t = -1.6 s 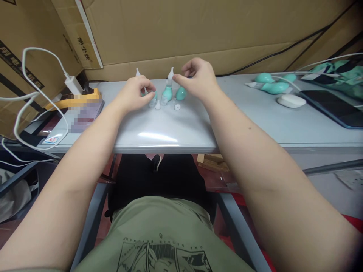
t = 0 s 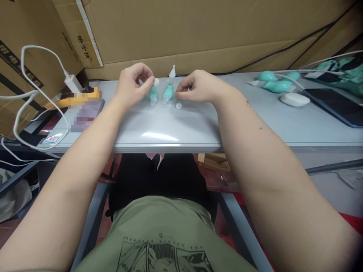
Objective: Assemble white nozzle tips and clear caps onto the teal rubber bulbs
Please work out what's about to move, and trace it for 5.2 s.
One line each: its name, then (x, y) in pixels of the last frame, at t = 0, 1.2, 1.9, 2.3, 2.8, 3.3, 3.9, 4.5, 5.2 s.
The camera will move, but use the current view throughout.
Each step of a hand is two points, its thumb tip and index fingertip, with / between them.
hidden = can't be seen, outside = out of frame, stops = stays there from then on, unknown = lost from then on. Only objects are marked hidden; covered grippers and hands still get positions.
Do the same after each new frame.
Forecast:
teal rubber bulb: (182, 89) (182, 89) hidden hidden hidden (182, 91) (190, 90) (188, 88) hidden
left hand: (156, 79)/(151, 81) (155, 81)/(149, 80) (154, 81)/(153, 80) (157, 87)/(155, 79) (160, 87)/(154, 80) (158, 88)/(156, 81) (158, 89)/(156, 83) (162, 87)/(155, 80) (163, 87)/(153, 82)
right hand: (175, 100)/(179, 100) (173, 111)/(177, 106) (169, 107)/(177, 103) (172, 107)/(174, 104) (176, 103)/(175, 102) (182, 91)/(175, 81) (188, 90)/(181, 82) (181, 91)/(181, 93) (156, 90)/(155, 91)

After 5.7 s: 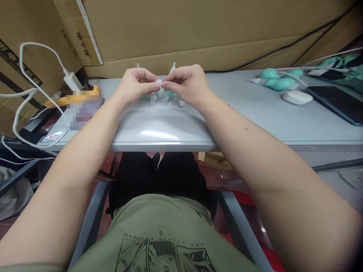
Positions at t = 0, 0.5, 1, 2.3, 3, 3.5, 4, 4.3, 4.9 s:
white nozzle tip: (158, 82) (159, 82) (159, 81) (160, 77) (160, 80) (162, 83) (161, 87) (161, 84) (153, 107)
left hand: (167, 85)/(155, 82) (164, 87)/(155, 82) (168, 86)/(155, 81) (163, 81)/(156, 77) (165, 86)/(158, 81) (167, 89)/(158, 84) (167, 91)/(156, 84) (166, 88)/(157, 81) (150, 111)/(153, 107)
right hand: (150, 87)/(155, 84) (152, 87)/(156, 83) (152, 83)/(161, 83) (156, 78)/(164, 79) (152, 83)/(166, 81) (154, 88)/(167, 82) (151, 91)/(167, 84) (151, 89)/(167, 82) (173, 104)/(171, 103)

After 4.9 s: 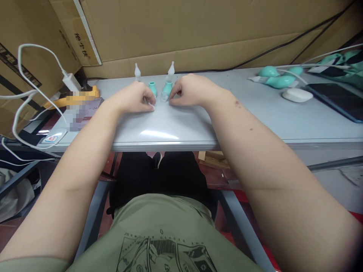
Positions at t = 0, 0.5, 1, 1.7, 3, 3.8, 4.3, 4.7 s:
clear plastic connector: (152, 99) (152, 99) (154, 98) (153, 85) (158, 86) (160, 85) (160, 85) (158, 80)
left hand: (150, 111)/(152, 106) (149, 99)/(150, 95) (150, 103)/(153, 97) (156, 82)/(154, 78) (162, 85)/(161, 77) (164, 85)/(166, 79) (165, 82)/(163, 77) (163, 82)/(159, 72)
right hand: (172, 104)/(171, 103) (173, 104)/(170, 105) (171, 104)/(171, 101) (156, 93)/(165, 85) (153, 94)/(161, 88) (149, 94)/(159, 85) (151, 89)/(162, 84) (148, 83)/(159, 81)

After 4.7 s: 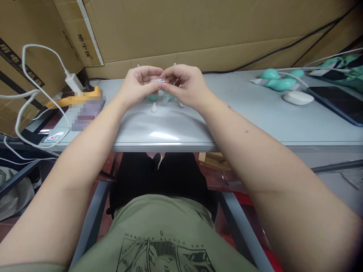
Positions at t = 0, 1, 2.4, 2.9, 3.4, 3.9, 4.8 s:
teal rubber bulb: (153, 96) (153, 96) (153, 91) (149, 76) (141, 63) (151, 86) (150, 87)
clear plastic connector: (160, 82) (160, 80) (167, 70) (164, 77) (164, 80) (166, 83) (164, 83)
left hand: (165, 83)/(161, 74) (158, 80)/(159, 73) (152, 96)/(153, 88) (154, 69)/(146, 75) (143, 58)/(137, 58) (160, 85)/(155, 84) (162, 86)/(157, 85)
right hand: (150, 84)/(161, 83) (152, 83)/(160, 83) (162, 69)/(172, 69) (159, 81)/(169, 76) (160, 85)/(169, 80) (158, 82)/(171, 80) (157, 88)/(171, 81)

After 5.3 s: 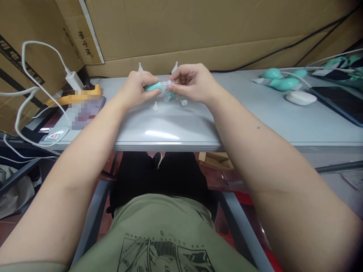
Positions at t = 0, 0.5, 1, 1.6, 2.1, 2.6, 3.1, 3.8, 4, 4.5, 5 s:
white nozzle tip: (155, 107) (155, 107) (155, 107) (155, 107) (155, 107) (155, 107) (155, 108) (171, 86) (171, 82) (167, 78) (167, 80)
teal rubber bulb: (154, 88) (153, 90) (154, 88) (156, 89) (157, 91) (151, 82) (144, 79) (146, 84) (147, 87) stops
clear plastic connector: (164, 85) (164, 90) (164, 86) (164, 88) (164, 90) (163, 77) (155, 72) (156, 77) (158, 80) stops
left hand: (159, 92)/(153, 93) (154, 96)/(155, 95) (158, 92)/(159, 92) (156, 95)/(161, 90) (156, 95)/(163, 90) (161, 81)/(159, 80) (159, 75)/(151, 77) (160, 81)/(152, 83) (160, 85)/(154, 86) (160, 88)/(157, 90) (162, 87)/(157, 90)
right hand: (156, 91)/(170, 84) (156, 95)/(169, 89) (153, 91)/(170, 86) (154, 95)/(169, 89) (152, 92)/(167, 90) (151, 81)/(165, 77) (157, 108)/(152, 109) (166, 90)/(172, 86) (164, 86)/(171, 83) (160, 81)/(169, 76) (159, 83)/(167, 76)

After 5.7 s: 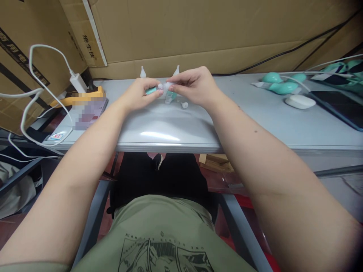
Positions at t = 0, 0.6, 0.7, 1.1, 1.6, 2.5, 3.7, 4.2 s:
right hand: (162, 90)/(167, 84) (162, 94)/(167, 89) (162, 93)/(167, 90) (161, 96)/(166, 88) (165, 95)/(166, 88) (162, 95)/(165, 94) (160, 96)/(167, 93) (161, 97)/(172, 100)

